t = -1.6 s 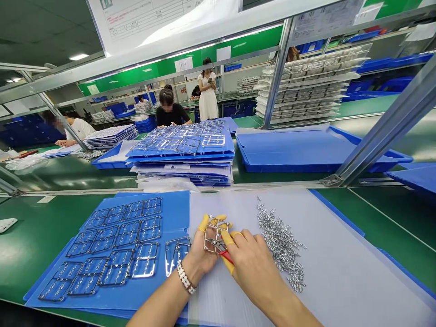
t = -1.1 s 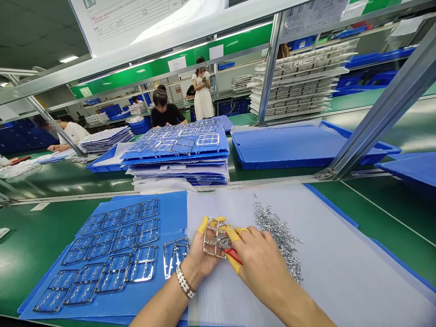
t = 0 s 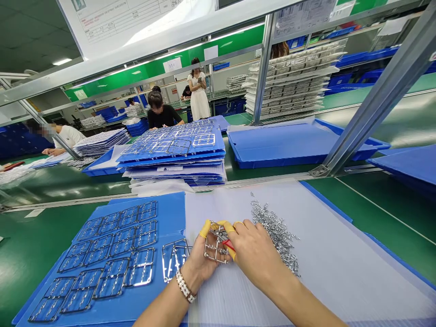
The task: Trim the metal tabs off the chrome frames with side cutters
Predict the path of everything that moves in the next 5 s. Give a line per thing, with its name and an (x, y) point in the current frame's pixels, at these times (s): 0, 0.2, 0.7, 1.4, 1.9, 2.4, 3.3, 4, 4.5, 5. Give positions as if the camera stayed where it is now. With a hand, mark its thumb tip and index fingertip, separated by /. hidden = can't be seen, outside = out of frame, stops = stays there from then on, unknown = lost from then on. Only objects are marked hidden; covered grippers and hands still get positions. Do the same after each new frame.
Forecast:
red-handled side cutters: (227, 242) (235, 241) (239, 247) (237, 245) (236, 255) (232, 257) (212, 260) (217, 245) (217, 246) (227, 236)
chrome frame with tabs: (217, 243) (217, 243) (217, 243) (216, 241) (215, 240) (214, 239) (211, 234) (209, 237) (209, 236) (213, 240)
left hand: (209, 221)/(227, 227) (208, 220)/(228, 223) (207, 220)/(230, 229) (208, 219)/(229, 228) (206, 218)/(228, 226) (205, 218)/(227, 225) (201, 222)/(207, 211) (197, 219)/(211, 212) (197, 219)/(208, 211) (200, 220)/(215, 216)
right hand: (235, 236)/(229, 231) (241, 238)/(235, 228) (246, 244)/(239, 234) (242, 241)/(236, 233) (240, 251)/(236, 240) (243, 252)/(234, 246) (221, 250)/(207, 242) (217, 246)/(218, 233) (220, 242)/(218, 233) (230, 235)/(230, 229)

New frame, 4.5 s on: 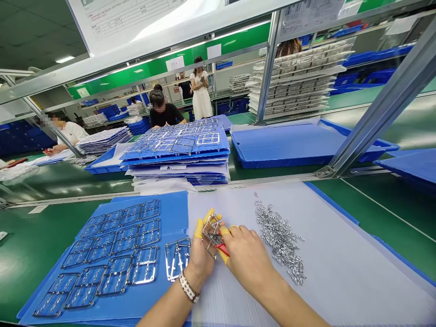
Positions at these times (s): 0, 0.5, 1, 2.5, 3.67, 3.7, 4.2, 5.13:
red-handled side cutters: (221, 246) (231, 236) (229, 235) (236, 243) (228, 254) (228, 254) (227, 253) (244, 251)
left hand: (201, 218)/(212, 211) (204, 219)/(219, 216) (204, 219)/(218, 215) (200, 219)/(216, 216) (197, 217)/(213, 215) (196, 218)/(212, 215) (194, 219)/(209, 214) (209, 222)/(219, 217)
right hand: (225, 242)/(222, 232) (234, 235)/(235, 229) (232, 234)/(232, 228) (237, 242)/(239, 237) (230, 252)/(230, 244) (230, 252)/(230, 244) (229, 252)/(227, 239) (246, 249)/(244, 242)

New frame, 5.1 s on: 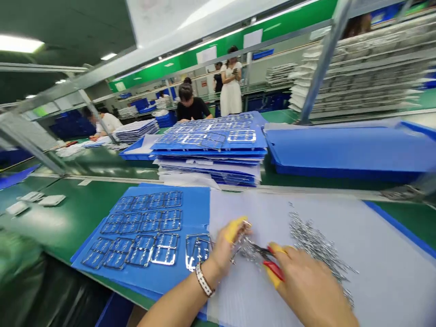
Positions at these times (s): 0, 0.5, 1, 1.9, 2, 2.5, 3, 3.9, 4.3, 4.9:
red-handled side cutters: (270, 262) hidden hidden (265, 257) (264, 254) (244, 243) (245, 245) (257, 240) (261, 245) (259, 251)
chrome frame with tabs: (240, 240) (198, 244) stops
chrome frame with tabs: (171, 220) (171, 220) (171, 221) (222, 222) (231, 226) (235, 237) (236, 235) (239, 240) stops
left hand: (234, 224)/(246, 220) (194, 241)/(196, 218) (186, 231)/(192, 210) (198, 198)/(218, 194) (214, 203)/(230, 199) (226, 215)/(242, 212) (228, 218)/(239, 210) (230, 220)/(246, 217) (227, 217)/(245, 216) (225, 218)/(241, 216)

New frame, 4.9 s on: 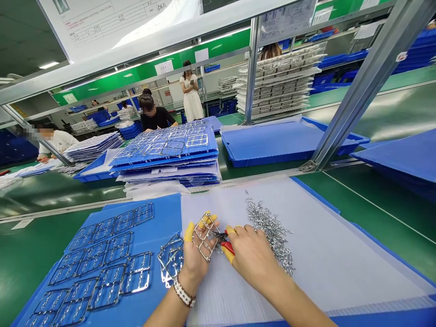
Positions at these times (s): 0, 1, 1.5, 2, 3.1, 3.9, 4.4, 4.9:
red-handled side cutters: (226, 243) (219, 251) (217, 250) (227, 226) (216, 242) (223, 235) stops
chrome frame with tabs: (206, 236) (203, 234) (202, 233) (206, 224) (205, 239) stops
left hand: (193, 220)/(208, 214) (189, 219)/(203, 212) (188, 220)/(202, 212) (208, 237)/(195, 208) (191, 219)/(207, 211) (193, 220)/(210, 214) stops
right hand: (229, 242)/(229, 236) (221, 250)/(221, 241) (223, 250)/(221, 243) (216, 229)/(215, 225) (214, 244)/(213, 228) (221, 236)/(227, 232) (223, 237)/(229, 237) (224, 235)/(227, 230)

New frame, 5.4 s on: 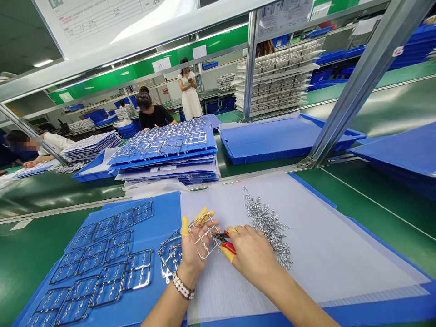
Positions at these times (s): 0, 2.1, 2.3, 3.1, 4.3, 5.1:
red-handled side cutters: (227, 242) hidden hidden (220, 243) (220, 233) (227, 232)
chrome frame with tabs: (205, 236) (170, 246) stops
chrome frame with tabs: (143, 212) (143, 212) (137, 213) (204, 226) (209, 234) (210, 234)
left hand: (186, 216)/(207, 211) (169, 236)/(167, 216) (157, 220)/(153, 200) (191, 211)/(209, 207) (200, 217)/(216, 213) (200, 218)/(216, 214)

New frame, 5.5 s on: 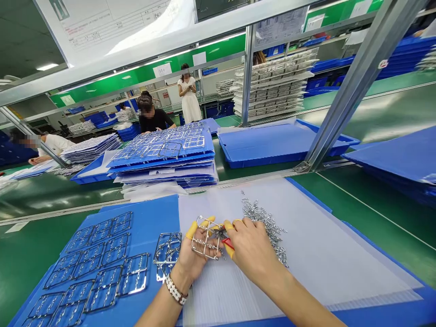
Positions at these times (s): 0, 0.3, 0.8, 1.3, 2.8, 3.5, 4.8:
red-handled side cutters: (226, 239) (223, 239) (222, 251) (227, 245) (205, 241) (205, 242) (224, 238)
chrome frame with tabs: (206, 237) (206, 237) (204, 235) (201, 232) (193, 233) (194, 234) (201, 238)
left hand: (197, 221)/(215, 218) (198, 221)/(215, 218) (195, 219)/(211, 215) (196, 223)/(205, 214) (191, 222)/(195, 210) (193, 223)/(197, 212) (195, 224)/(204, 215)
right hand: (227, 237)/(227, 228) (228, 236)/(227, 231) (227, 249)/(224, 238) (225, 244)/(223, 237) (204, 243)/(205, 230) (205, 242)/(206, 230) (223, 238)/(226, 232)

